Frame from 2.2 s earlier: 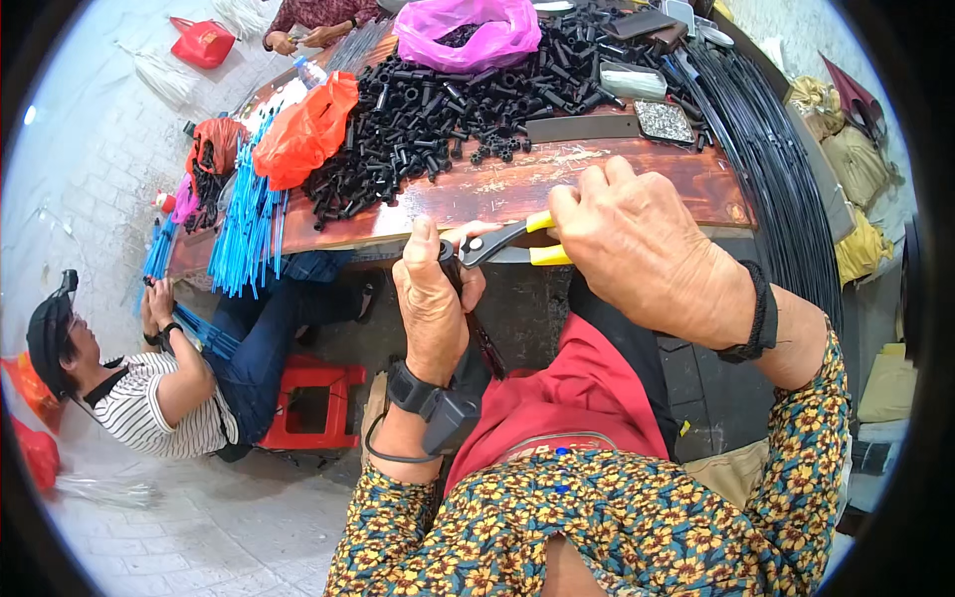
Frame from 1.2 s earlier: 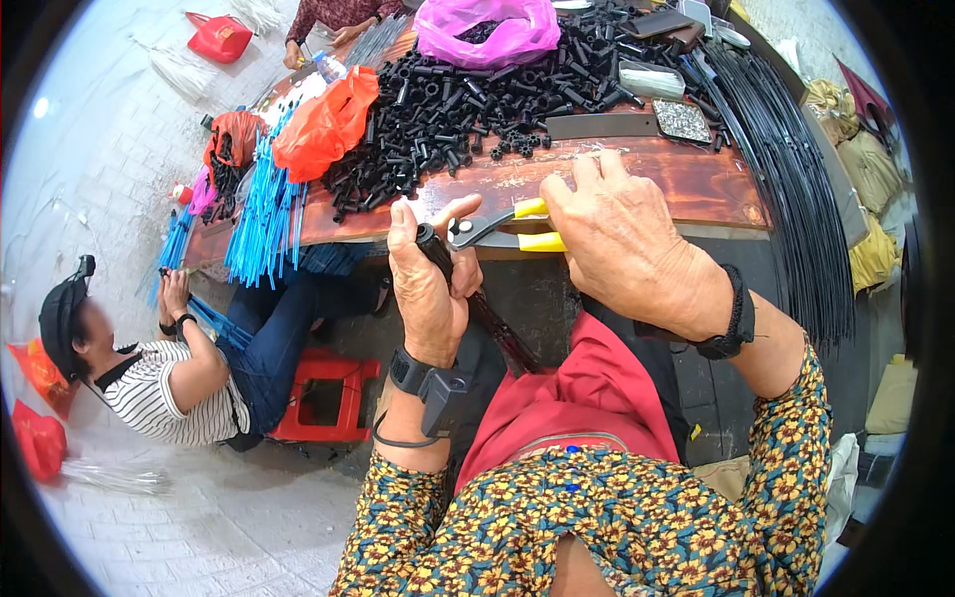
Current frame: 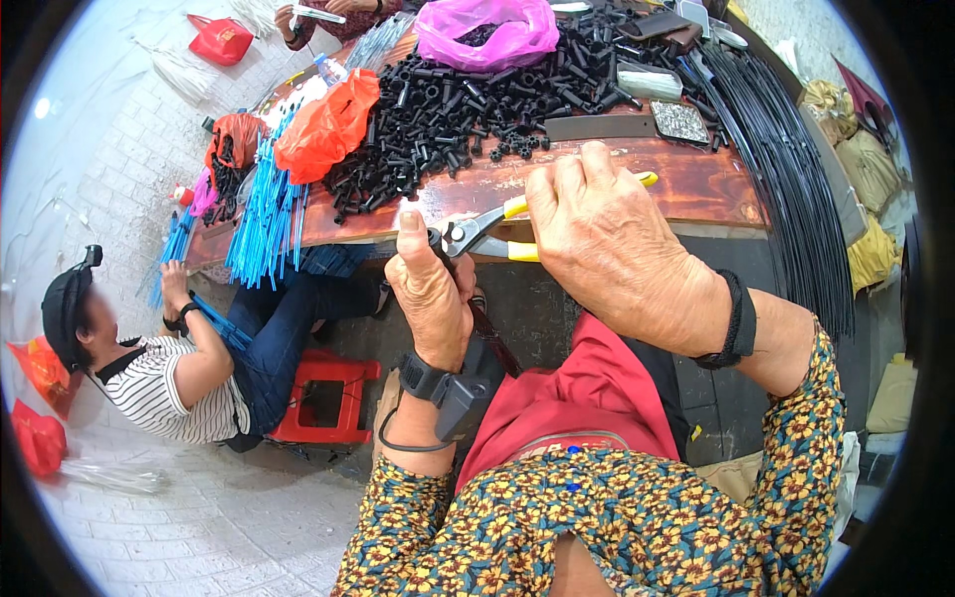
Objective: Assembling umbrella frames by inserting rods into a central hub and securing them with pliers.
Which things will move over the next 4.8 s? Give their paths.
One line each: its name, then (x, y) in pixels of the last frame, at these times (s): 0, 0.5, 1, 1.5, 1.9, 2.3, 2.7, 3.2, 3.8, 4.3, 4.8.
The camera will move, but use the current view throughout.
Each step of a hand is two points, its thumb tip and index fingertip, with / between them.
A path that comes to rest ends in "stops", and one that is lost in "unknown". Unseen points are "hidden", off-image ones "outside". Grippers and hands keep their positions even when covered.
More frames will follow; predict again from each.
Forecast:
yellow-handled pliers: (525, 228) (517, 230) (522, 240) (507, 233) (516, 218) (643, 166) (620, 148) (637, 154) stops
black umbrella frame with hub: (479, 313) (477, 304) (473, 312) (468, 312) (430, 288) (272, 335) (318, 451) (381, 443) (417, 452) stops
left hand: (398, 212)/(460, 242) (386, 201)/(459, 200) (379, 207)/(481, 222) (370, 207)/(455, 220) (303, 204)/(390, 184) (109, 352)/(124, 336) (234, 386)/(255, 389) (344, 409)/(322, 406) (462, 531)/(448, 534) (540, 548)/(538, 544) (593, 528)/(594, 533)
right hand: (569, 228)/(558, 192) (555, 252)/(547, 211) (562, 248)/(563, 229) (540, 242)/(544, 218) (550, 227)/(548, 200) (635, 196)/(657, 170) (621, 141)/(621, 121) (628, 226)/(624, 212) (650, 190)/(646, 180) (681, 151)/(685, 146) (687, 121)/(689, 107)

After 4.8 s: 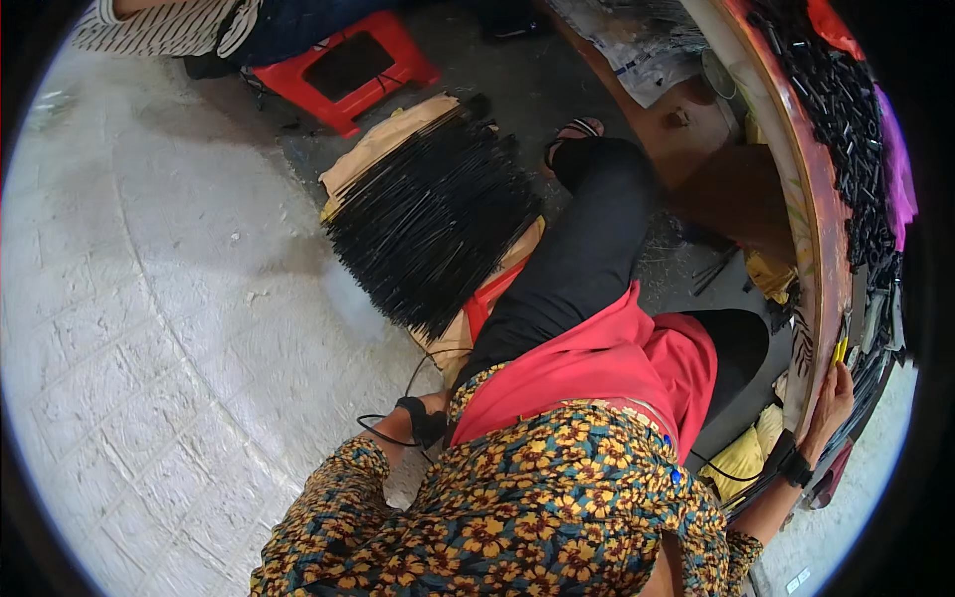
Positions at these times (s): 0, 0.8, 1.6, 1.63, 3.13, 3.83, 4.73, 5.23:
bundle of black umbrella ribs: hidden hidden (795, 430) (796, 428) (851, 480) (858, 432) (882, 411) (875, 356)
left hand: (481, 418)/(474, 420) (458, 466)/(447, 468) (648, 310)/(642, 300) (647, 312)/(641, 303) (660, 303)/(651, 296) (713, 317)/(705, 305) (852, 430)/(867, 387) (886, 365)/(886, 347)
right hand: (834, 369)/(839, 363) (802, 434)/(798, 436) (790, 432)/(785, 432) (791, 433)/(785, 433) (858, 467)/(856, 461) (857, 435)/(852, 425) (860, 438)/(866, 442) (805, 421)/(798, 394)

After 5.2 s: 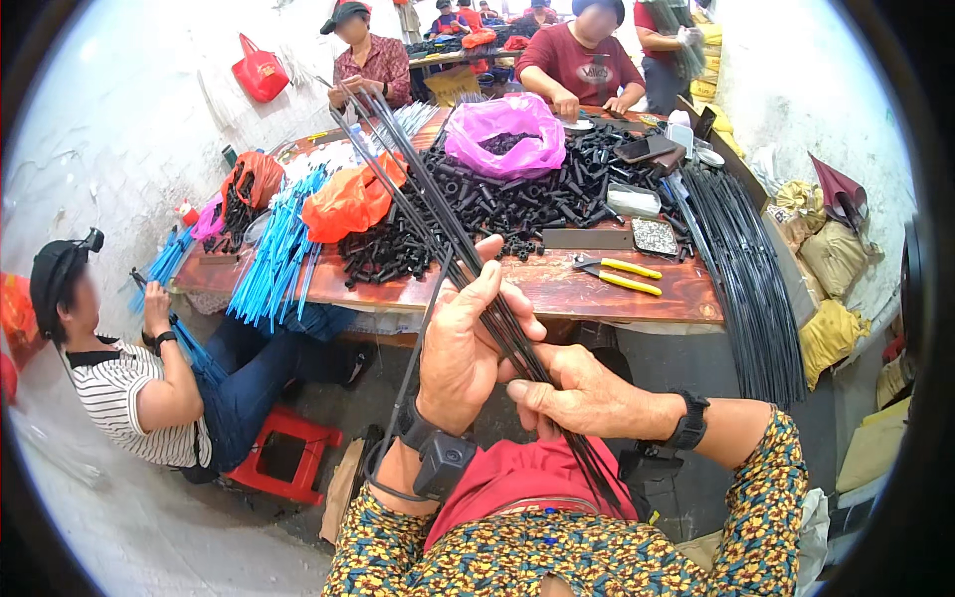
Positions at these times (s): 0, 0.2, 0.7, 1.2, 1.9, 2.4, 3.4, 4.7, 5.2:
bundle of black umbrella ribs: (480, 284) (468, 288) (430, 289) (405, 287) (391, 307) (393, 316) (384, 316) (379, 339) (386, 336)
left hand: (478, 271)/(500, 247) (444, 244)/(470, 213) (429, 260)/(436, 232) (404, 284)/(424, 251) (408, 302)/(427, 275) (407, 315)/(421, 284) (391, 329)/(411, 300) (376, 326)/(396, 300) (378, 331)/(409, 304)
right hand: (514, 388)/(506, 384) (501, 378)/(489, 378) (470, 393)/(467, 372) (475, 356)/(461, 361) (541, 254)/(528, 272) (427, 357)/(435, 349) (419, 346)/(428, 341) (405, 328)/(412, 334) (405, 336)/(402, 344)

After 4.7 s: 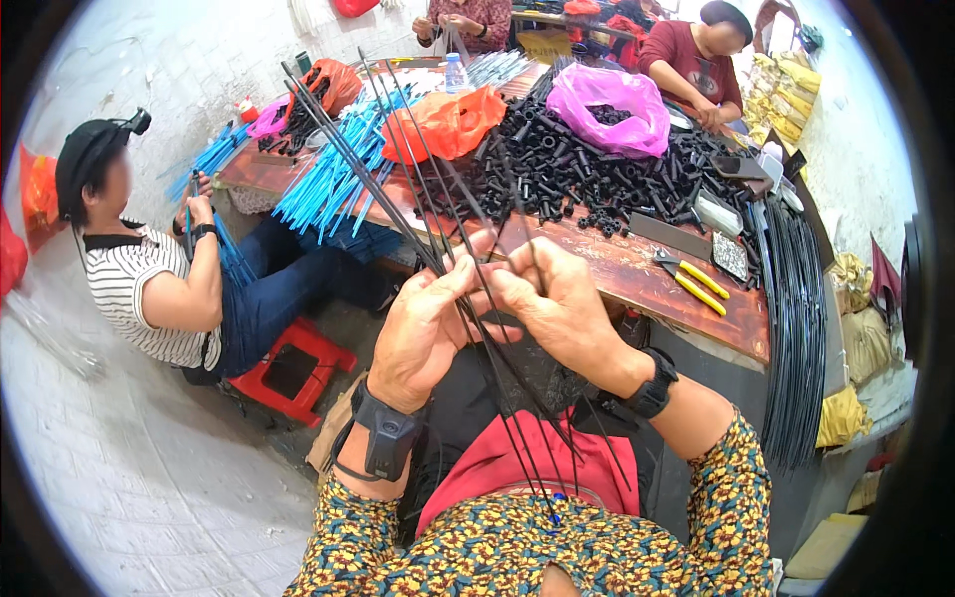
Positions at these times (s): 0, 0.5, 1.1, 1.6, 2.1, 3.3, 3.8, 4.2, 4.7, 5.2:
yellow-handled pliers: (694, 281) (694, 281) (694, 281) (694, 281) (694, 281) (694, 281) (694, 281) (694, 281) (694, 281) (732, 290)
bundle of black umbrella ribs: (463, 276) (469, 274) (479, 265) (495, 231) (577, 196) (692, 173) (606, 255) (611, 279) (702, 263) (708, 256)
left hand: (467, 260)/(489, 238) (466, 267)/(501, 246) (496, 274)/(523, 249) (503, 217)/(538, 189) (617, 221)/(629, 195) (724, 168)/(724, 162) (646, 326)/(654, 317) (683, 251)/(674, 203) (698, 204)/(706, 207) (707, 203)/(714, 209)
right hand: (497, 272)/(501, 280) (493, 280)/(484, 288) (492, 317)/(499, 308) (531, 360)/(516, 358) (582, 335)/(567, 313) (672, 261)/(673, 262) (602, 358)/(600, 354) (593, 357)/(596, 360) (641, 365)/(645, 356) (705, 311)/(720, 306)

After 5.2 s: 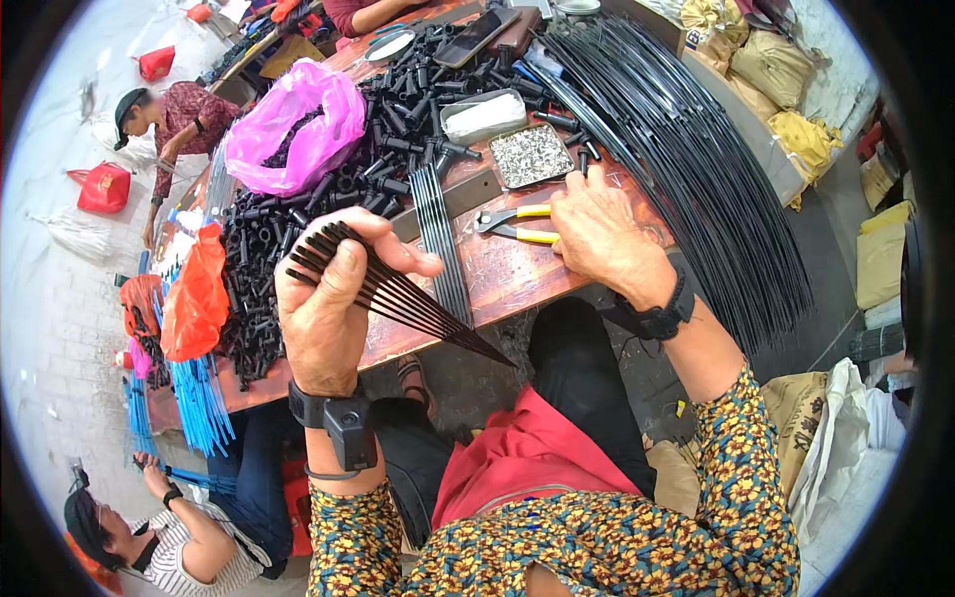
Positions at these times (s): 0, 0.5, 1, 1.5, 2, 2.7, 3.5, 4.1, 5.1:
bundle of black umbrella ribs: (410, 306) (415, 307) (415, 309) (419, 306) (408, 286) (405, 297) (428, 310) stops
thin metal wire: hidden hidden hidden hidden hidden (483, 119) (420, 198) (387, 199) (385, 196)
left hand: (344, 247)/(378, 221) (357, 271)/(391, 244) (351, 264)/(388, 243) (358, 257)/(393, 230) (363, 238)/(400, 207) (377, 243)/(409, 222) (384, 211)/(416, 194) (378, 219)/(413, 203) (397, 221)/(427, 198)
right hand: (551, 243)/(566, 222) (453, 203)/(471, 202) (434, 201)/(435, 193) (446, 180)/(458, 168) (467, 155)/(482, 150) (491, 105)/(491, 107) (497, 197)/(443, 182) (472, 195)/(409, 185) (454, 167)/(413, 178)

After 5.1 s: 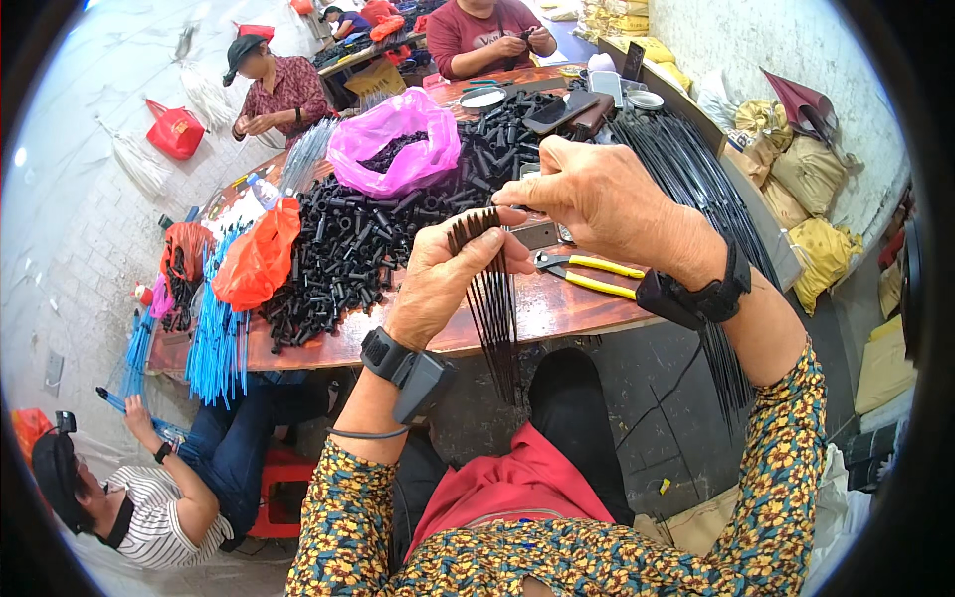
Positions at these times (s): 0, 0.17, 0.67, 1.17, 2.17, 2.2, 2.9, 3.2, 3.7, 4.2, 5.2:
bundle of black umbrella ribs: (491, 306) (494, 307) (498, 309) (502, 307) (499, 308) (499, 307) (499, 305) (501, 306) (504, 296) (499, 330) (489, 396)
thin metal wire: (492, 209) (496, 206) (501, 211) (499, 213) (485, 220) (484, 219) (482, 218) (481, 223) (474, 220) (481, 284) (455, 505)
left hand: (494, 230)/(515, 222) (500, 232)/(518, 220) (510, 239)/(520, 220) (509, 240)/(518, 229) (510, 243)/(520, 226) (511, 242)/(521, 225) (511, 245)/(520, 233) (510, 245)/(516, 244) (505, 222)/(517, 227) (469, 267)/(479, 209) (519, 307)/(506, 254)
right hand: (544, 203)/(516, 202) (545, 199)/(522, 204) (555, 205)/(508, 204) (540, 211)/(506, 210) (536, 204)/(500, 206) (535, 203)/(499, 205) (540, 205)/(498, 199) (517, 211)/(472, 170) (570, 281)/(562, 262) (487, 347)/(464, 319) (538, 359)/(527, 329)

